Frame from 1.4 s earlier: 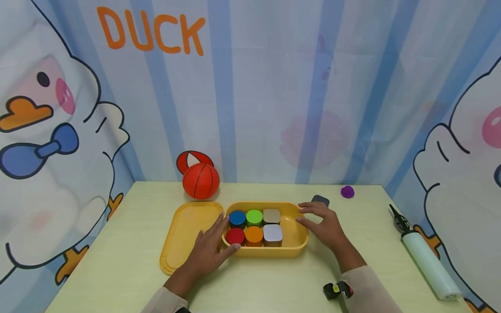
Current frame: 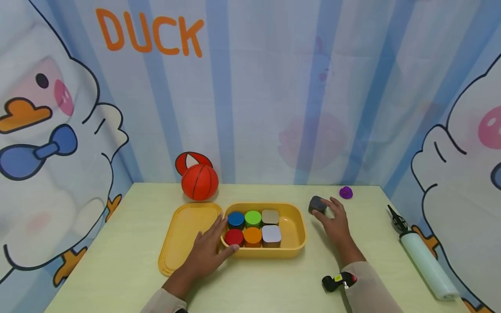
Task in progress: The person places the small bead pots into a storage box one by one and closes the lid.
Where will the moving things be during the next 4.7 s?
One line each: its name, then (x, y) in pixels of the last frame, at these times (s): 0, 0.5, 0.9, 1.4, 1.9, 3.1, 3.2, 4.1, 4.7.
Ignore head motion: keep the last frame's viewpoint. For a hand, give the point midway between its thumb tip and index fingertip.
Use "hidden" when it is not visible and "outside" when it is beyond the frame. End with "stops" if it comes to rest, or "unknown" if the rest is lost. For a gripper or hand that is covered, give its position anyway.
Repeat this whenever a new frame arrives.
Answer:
dark grey square bead pot: (317, 205) (316, 205) (316, 206) (315, 206) (312, 202) (295, 210) (294, 211) (289, 217) (288, 221)
right hand: (312, 202) (313, 203) (313, 203) (313, 203) (311, 200) (296, 208) (294, 209) (290, 215) (288, 218)

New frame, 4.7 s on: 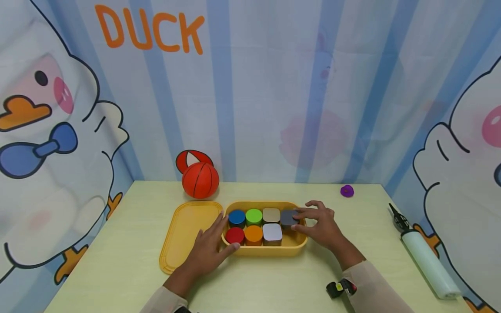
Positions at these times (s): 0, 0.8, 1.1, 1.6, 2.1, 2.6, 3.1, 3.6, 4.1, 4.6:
right hand: (289, 217) (288, 220) (289, 219) (289, 219) (288, 217) (285, 210) (264, 206) (231, 209) (208, 215) (193, 233)

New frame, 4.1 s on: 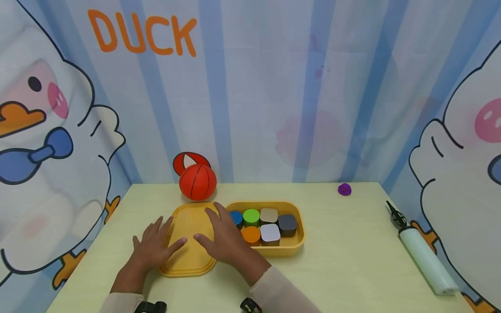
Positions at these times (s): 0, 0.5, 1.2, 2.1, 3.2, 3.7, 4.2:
yellow storage box lid: (192, 237) (192, 237) (192, 237) (191, 237) (187, 237) (183, 223) (198, 211)
left hand: (185, 222) (185, 222) (187, 225) (187, 226) (182, 226) (177, 216) (191, 203)
right hand: (205, 217) (190, 235) (193, 242) (196, 241) (187, 248) (187, 243) (212, 221)

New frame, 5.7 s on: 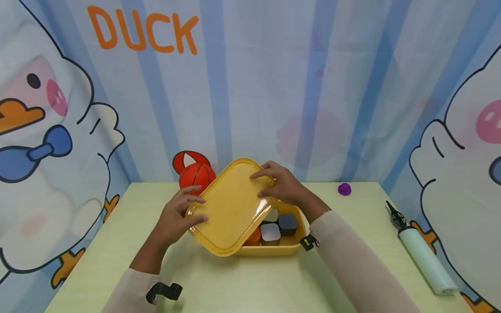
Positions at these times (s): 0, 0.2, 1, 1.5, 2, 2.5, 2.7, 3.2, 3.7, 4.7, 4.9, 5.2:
yellow storage box lid: (233, 207) (238, 195) (249, 182) (253, 183) (255, 183) (259, 189) (258, 187) (257, 194) (258, 202) (261, 217) (262, 218) (262, 221)
left hand: (211, 206) (208, 205) (217, 192) (213, 194) (220, 193) (228, 192) (227, 193) (228, 197) (231, 208) (237, 222) stops
right hand: (253, 184) (260, 177) (281, 164) (280, 168) (284, 181) (288, 186) (285, 183) (287, 189) (287, 201) (287, 218) (287, 221) (288, 224)

